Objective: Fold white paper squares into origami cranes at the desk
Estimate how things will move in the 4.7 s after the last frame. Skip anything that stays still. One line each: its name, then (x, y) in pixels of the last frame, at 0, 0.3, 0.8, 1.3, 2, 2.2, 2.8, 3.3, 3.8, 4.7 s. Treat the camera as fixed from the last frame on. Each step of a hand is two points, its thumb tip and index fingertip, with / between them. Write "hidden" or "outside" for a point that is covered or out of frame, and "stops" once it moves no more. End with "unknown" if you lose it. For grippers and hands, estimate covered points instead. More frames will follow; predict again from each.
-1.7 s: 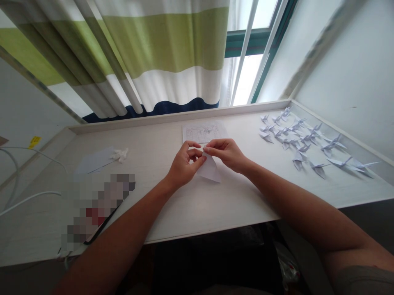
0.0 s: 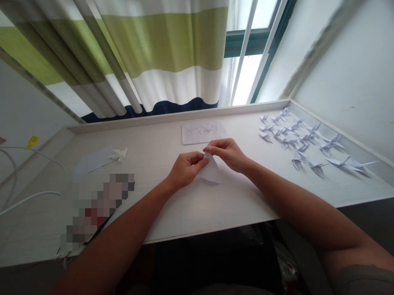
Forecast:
folded white origami paper: (210, 170) (211, 169) (209, 168) (207, 165) (206, 159) (203, 157) (202, 153) (201, 147) (205, 136) (210, 131)
left hand: (212, 160)/(209, 163) (212, 159)/(209, 164) (210, 155)/(208, 159) (208, 153)/(207, 159) (212, 159)/(210, 158) (210, 156)/(207, 155) (207, 153)/(205, 152) (206, 151)/(203, 152) (214, 158)/(210, 158) (208, 156)/(206, 154)
right hand: (204, 149)/(206, 154) (204, 147)/(206, 152) (202, 147)/(207, 154) (202, 147)/(206, 154) (204, 145)/(207, 153) (203, 146)/(208, 157) (202, 150)/(205, 156) (202, 149)/(205, 156) (211, 138)/(209, 144) (212, 135)/(211, 141)

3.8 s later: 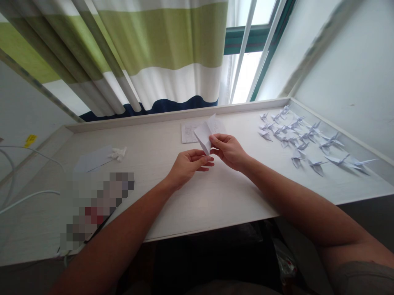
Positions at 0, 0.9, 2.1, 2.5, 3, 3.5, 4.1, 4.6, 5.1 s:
folded white origami paper: (205, 134) (209, 129) (210, 129) (210, 130) (208, 131) (207, 132) (205, 132) (206, 135) (199, 141)
left hand: (214, 157)/(210, 156) (208, 154)/(205, 152) (209, 152)/(206, 153) (208, 149)/(206, 155) (211, 154)/(205, 151) (207, 148)/(203, 150) (210, 151)/(205, 152) (208, 150)/(205, 156) (209, 148)/(207, 153)
right hand: (210, 136)/(209, 143) (211, 133)/(211, 139) (212, 133)/(212, 138) (212, 133)/(212, 139) (211, 134)/(211, 140) (208, 137)/(207, 142) (205, 142)/(204, 149) (210, 135)/(205, 146) (202, 143)/(205, 158)

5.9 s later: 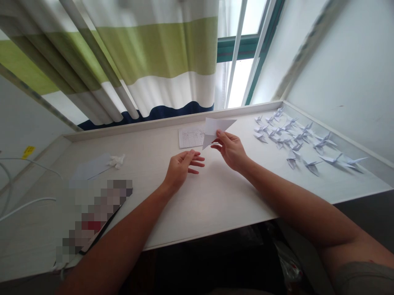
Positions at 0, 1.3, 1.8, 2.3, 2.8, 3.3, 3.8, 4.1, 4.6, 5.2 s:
folded white origami paper: (215, 129) (197, 146) (198, 150) (194, 153) (196, 148) (194, 148) (196, 155) stops
left hand: (196, 148)/(200, 155) (202, 153)/(201, 158) (196, 150)/(198, 154) (198, 153)/(197, 155) (200, 156)/(194, 149) (185, 145)/(184, 149) (195, 154)/(189, 149) (197, 154)/(192, 151) (195, 154)/(190, 156) (186, 153)/(190, 148)
right hand: (217, 129)/(213, 137) (209, 136)/(207, 146) (208, 137)/(208, 149) (195, 150)/(196, 157) (203, 146)/(194, 153) (202, 150)/(200, 152) (205, 153)/(207, 156) (203, 153)/(204, 155) (202, 155)/(203, 154) (208, 147)/(203, 144)

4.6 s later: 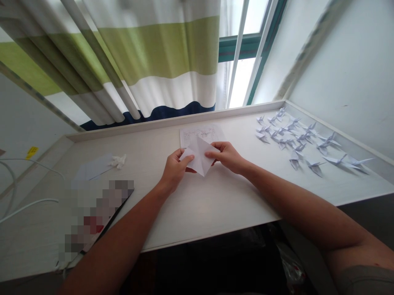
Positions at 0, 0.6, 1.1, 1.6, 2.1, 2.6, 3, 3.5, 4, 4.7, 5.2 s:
folded white origami paper: (200, 155) (200, 154) (205, 161) (203, 160) (204, 159) (204, 157) (203, 157) (202, 156) (202, 158) (205, 163) (203, 160)
left hand: (197, 155)/(192, 156) (188, 154)/(192, 148) (192, 160)/(199, 156) (201, 159)/(199, 156) (199, 157)/(196, 154) (196, 151)/(195, 152) (195, 150)/(194, 151) (193, 149)/(194, 151) (190, 146)/(194, 152) (200, 154)/(198, 154) (199, 152)/(197, 152)
right hand: (203, 156)/(205, 155) (210, 147)/(205, 145) (204, 158)/(204, 155) (201, 163)/(203, 158) (204, 156)/(206, 155) (204, 155)/(206, 154) (204, 154)/(207, 152) (204, 154)/(207, 153) (204, 156)/(204, 153) (203, 158)/(202, 158) (203, 156)/(202, 156)

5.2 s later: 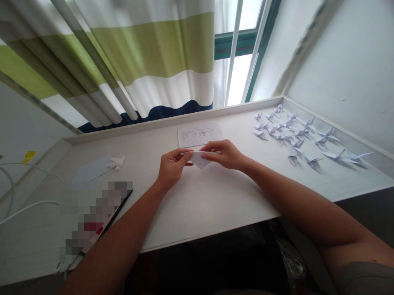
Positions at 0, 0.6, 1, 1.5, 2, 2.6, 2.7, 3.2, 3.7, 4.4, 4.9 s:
folded white origami paper: (201, 159) (198, 147) (198, 150) (198, 152) (199, 154) (199, 163) (198, 165) (198, 164) (199, 169) stops
left hand: (196, 152)/(194, 151) (192, 157)/(195, 154) (195, 156)/(196, 155) (196, 157)/(198, 158) (195, 158)/(199, 158) (198, 160)/(196, 157) (199, 160)/(197, 158) (198, 158)/(196, 157) (201, 161)/(199, 160) (204, 161)/(202, 163) (203, 161)/(202, 164)

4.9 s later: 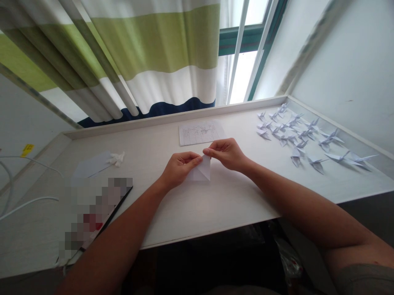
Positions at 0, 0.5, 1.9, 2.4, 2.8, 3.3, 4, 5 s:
folded white origami paper: (201, 170) (200, 168) (208, 165) (214, 154) (215, 153) (213, 151) (212, 151) (210, 146)
left hand: (205, 159)/(204, 163) (204, 157)/(202, 161) (208, 163)/(207, 168) (206, 158)/(206, 165) (206, 157)/(205, 165) (204, 156)/(202, 165) (202, 156)/(200, 163) (199, 152)/(198, 162)
right hand: (201, 151)/(207, 158) (201, 148)/(201, 154) (207, 143)/(214, 155) (215, 133)/(223, 145) (217, 132)/(225, 144) (206, 146)/(208, 149) (218, 131)/(221, 137) (217, 145)/(209, 143)

